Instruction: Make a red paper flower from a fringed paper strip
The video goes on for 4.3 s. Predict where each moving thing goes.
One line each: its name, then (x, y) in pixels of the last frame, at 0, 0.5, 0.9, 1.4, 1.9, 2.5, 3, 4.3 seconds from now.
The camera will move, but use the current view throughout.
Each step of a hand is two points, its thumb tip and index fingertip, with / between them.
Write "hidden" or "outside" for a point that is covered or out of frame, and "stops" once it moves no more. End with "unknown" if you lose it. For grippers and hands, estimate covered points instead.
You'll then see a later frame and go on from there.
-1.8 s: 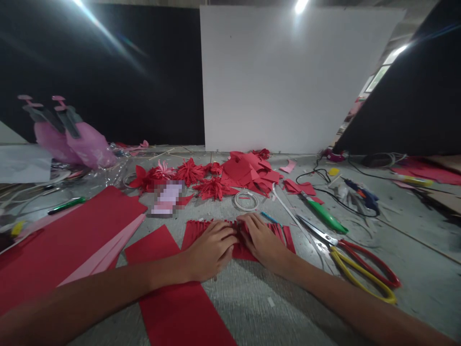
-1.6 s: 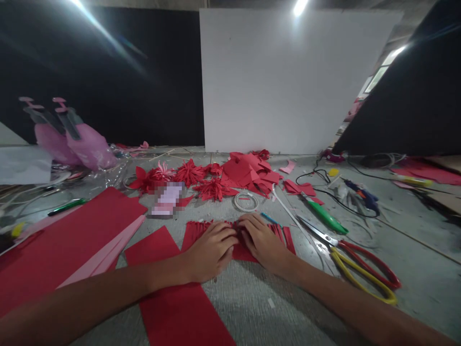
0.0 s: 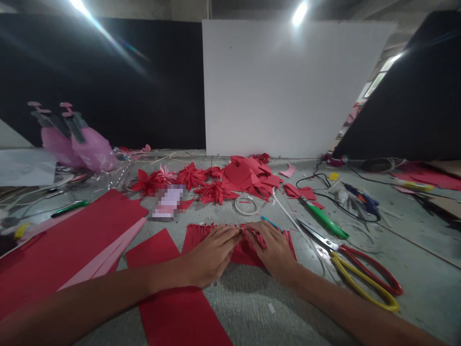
left hand: (232, 253)/(246, 237) (232, 250)/(243, 237) (232, 249)/(242, 237) (229, 248)/(243, 238) (227, 248)/(241, 237) stops
right hand: (250, 233)/(244, 228) (249, 234)/(237, 226) (248, 234)/(236, 228) (249, 235)/(240, 233) (248, 236)/(238, 230) (247, 236)/(236, 231) stops

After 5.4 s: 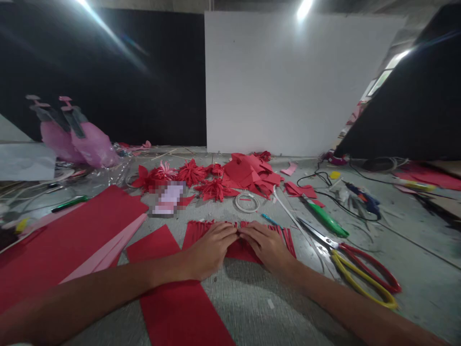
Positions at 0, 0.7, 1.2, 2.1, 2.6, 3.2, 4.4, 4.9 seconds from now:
left hand: (225, 245)/(241, 239) (226, 245)/(237, 246) (231, 252)/(243, 249) (231, 252)/(243, 251) (228, 249)/(246, 240) stops
right hand: (244, 235)/(235, 231) (245, 232)/(243, 236) (245, 231)/(239, 214) (248, 232)/(238, 217) (250, 235)/(242, 217) (247, 232)/(236, 226) (245, 234)/(236, 230) (245, 235)/(236, 232)

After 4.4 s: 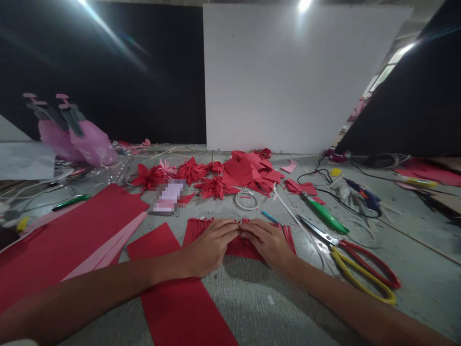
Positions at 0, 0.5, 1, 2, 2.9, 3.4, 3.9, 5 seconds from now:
left hand: (227, 242)/(244, 235) (225, 245)/(243, 235) (224, 244)/(241, 236) (223, 243)/(240, 237) (224, 241)/(238, 241) (231, 265)/(251, 262) (234, 275)/(248, 267) (212, 220)/(215, 220)
right hand: (245, 232)/(236, 227) (245, 232)/(236, 230) (245, 232)/(237, 229) (244, 230)/(240, 232) (246, 230)/(247, 235) (251, 225)/(239, 213) stops

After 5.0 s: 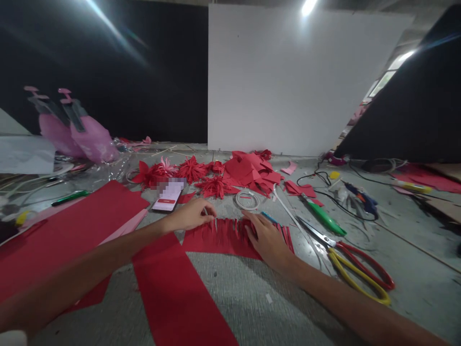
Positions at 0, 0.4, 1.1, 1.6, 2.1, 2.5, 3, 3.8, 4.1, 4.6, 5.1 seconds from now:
left hand: (213, 219)/(216, 219) (214, 213)/(214, 216) (211, 212)/(213, 215) (211, 217)/(215, 217) (214, 206)/(220, 205) (230, 226)/(239, 229) (239, 241)/(253, 239) (240, 245)/(254, 239) (241, 246)/(256, 240) (236, 245)/(254, 238) (230, 242)/(243, 242)
right hand: (250, 225)/(241, 212) (251, 226)/(241, 212) (251, 227)/(241, 213) (250, 226)/(241, 213) (251, 226)/(240, 214) (252, 225)/(242, 215) (256, 230)/(246, 223) (259, 239)/(250, 234) stops

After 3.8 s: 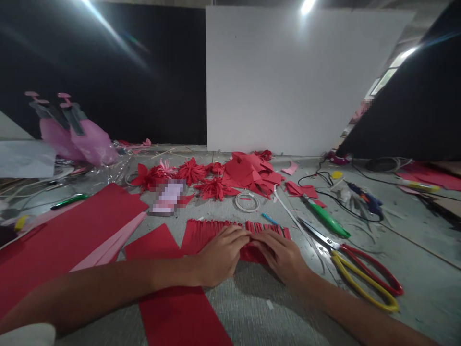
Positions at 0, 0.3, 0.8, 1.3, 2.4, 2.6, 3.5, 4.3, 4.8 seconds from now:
left hand: (239, 248)/(253, 242) (239, 250)/(255, 243) (235, 248)/(253, 241) (228, 245)/(242, 246) (233, 246)/(250, 243) (233, 247)/(250, 242) stops
right hand: (258, 242)/(248, 237) (258, 241)/(249, 240) (261, 239)/(248, 237) (258, 240)/(249, 240) (258, 241)/(248, 239) (257, 241)/(249, 239) (254, 243)/(249, 234) (257, 241)/(251, 242) (256, 241)/(257, 244)

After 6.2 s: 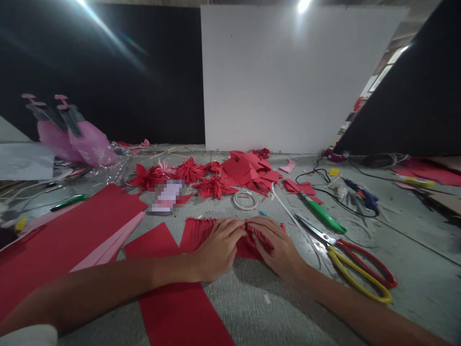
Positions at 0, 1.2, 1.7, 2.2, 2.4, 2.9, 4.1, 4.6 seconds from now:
left hand: (235, 243)/(248, 237) (234, 248)/(251, 239) (235, 251)/(252, 242) (236, 245)/(251, 240) (236, 246)/(252, 240) (236, 245)/(252, 241) stops
right hand: (256, 235)/(246, 226) (254, 236)/(249, 236) (254, 236)/(252, 239) (257, 235)/(248, 228) (258, 235)/(247, 231) (255, 237)/(248, 234) stops

